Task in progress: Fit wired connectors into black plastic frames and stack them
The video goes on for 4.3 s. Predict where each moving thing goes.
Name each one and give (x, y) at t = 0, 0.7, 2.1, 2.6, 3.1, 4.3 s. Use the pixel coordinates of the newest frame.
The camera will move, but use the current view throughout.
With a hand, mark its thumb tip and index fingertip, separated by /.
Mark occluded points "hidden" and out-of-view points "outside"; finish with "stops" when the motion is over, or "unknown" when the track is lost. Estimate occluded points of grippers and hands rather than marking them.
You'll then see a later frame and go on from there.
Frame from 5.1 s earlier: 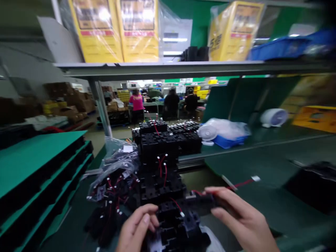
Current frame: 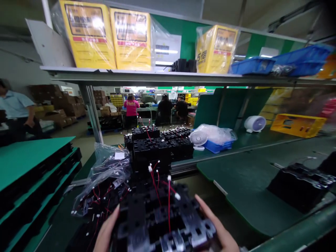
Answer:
black plastic frame: (160, 223) (158, 171) (156, 175) stops
clear plastic bag: (104, 175) (104, 175) (107, 175) (118, 167) (106, 176) (107, 177)
left hand: (131, 238)/(114, 199) (138, 191)/(125, 168) (102, 145)/(99, 146) (122, 147)/(119, 150) (112, 135)/(110, 139) (113, 152)/(109, 155)
right hand: (195, 240)/(196, 191) (180, 174)/(180, 158) unknown

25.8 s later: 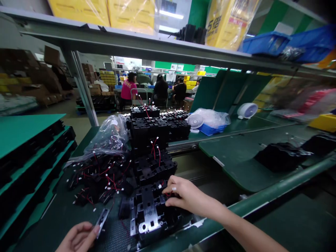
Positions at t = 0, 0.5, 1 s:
black connector with red wire: hidden (145, 241) (181, 210)
right hand: (167, 206)/(163, 194) outside/(162, 236) (187, 213)/(180, 200)

